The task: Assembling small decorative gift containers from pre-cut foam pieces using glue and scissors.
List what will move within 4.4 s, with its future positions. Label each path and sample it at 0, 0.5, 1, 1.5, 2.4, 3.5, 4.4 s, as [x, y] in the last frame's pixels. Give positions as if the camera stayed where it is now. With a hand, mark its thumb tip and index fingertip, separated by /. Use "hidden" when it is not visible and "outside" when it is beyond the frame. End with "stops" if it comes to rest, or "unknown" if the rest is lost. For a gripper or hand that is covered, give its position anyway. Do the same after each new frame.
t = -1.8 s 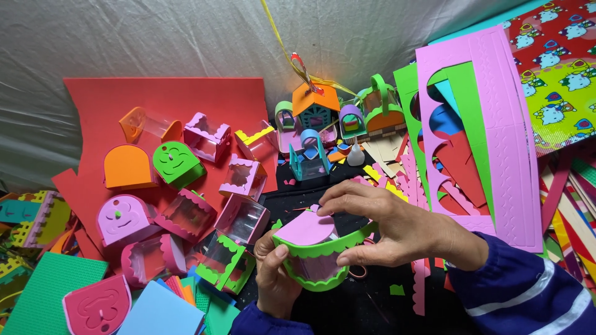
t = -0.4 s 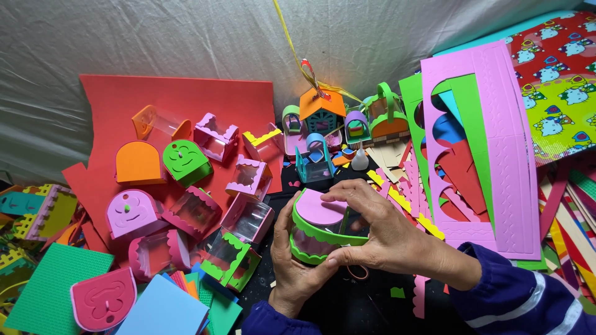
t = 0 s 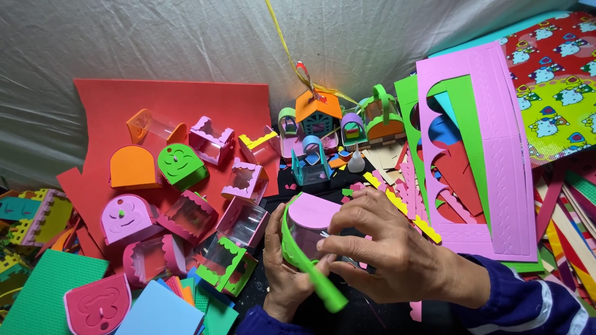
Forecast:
clear container with pink foam ends and green scalloped trim: [312, 234] [309, 232] [312, 236] [324, 251] [314, 233] [306, 232] [318, 240]
small white glue bottle: [356, 163] [356, 163] [356, 163] [356, 163] [356, 163] [366, 178] [370, 193]
left hand: [333, 255]/[281, 206] [311, 255]/[296, 209] [299, 251]/[294, 204] [322, 278]/[316, 213] [311, 242]/[296, 203] [306, 240]/[286, 200] [315, 242]/[307, 206]
right hand: [325, 266]/[321, 248] [348, 222]/[340, 206] [352, 233]/[336, 224] [350, 257]/[350, 252] [371, 167]/[372, 152] [368, 190]/[357, 169] [373, 202]/[359, 192]

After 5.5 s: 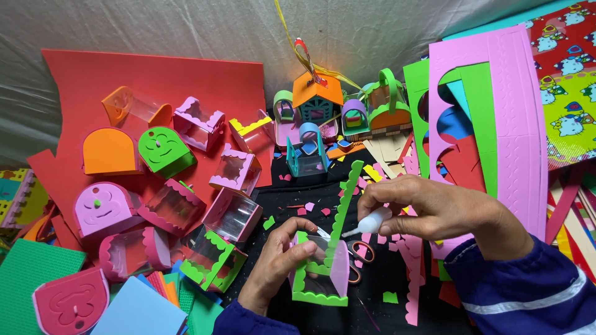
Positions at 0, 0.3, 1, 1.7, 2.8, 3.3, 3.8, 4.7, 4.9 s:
clear container with pink foam ends and green scalloped trim: [320, 270] [327, 252] [314, 244] [315, 232] [316, 212] [301, 204] stops
small white glue bottle: [373, 221] [381, 203] [388, 211] [380, 217] [354, 195] [372, 193] [371, 202] [371, 210] [372, 211]
left hand: [314, 245]/[317, 232] [301, 226]/[296, 209] [327, 263]/[303, 196] [318, 255]/[296, 193] [313, 235]/[286, 187] [305, 229]/[269, 182] [306, 229]/[264, 181] stops
right hand: [376, 232]/[366, 226] [385, 212]/[371, 206] [411, 211]/[389, 218] [404, 220]/[386, 220] [354, 205]/[349, 195] [372, 201]/[363, 192] [390, 207]/[371, 200] [391, 217]/[372, 210] [384, 217]/[371, 211]

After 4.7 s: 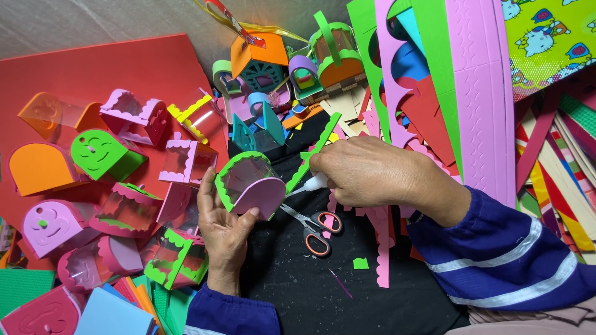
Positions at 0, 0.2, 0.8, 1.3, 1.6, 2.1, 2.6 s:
right hand: [341, 187]/[324, 180] [332, 188]/[322, 183] [329, 181]/[325, 175] [326, 184]/[322, 179] [346, 179]/[333, 180] stops

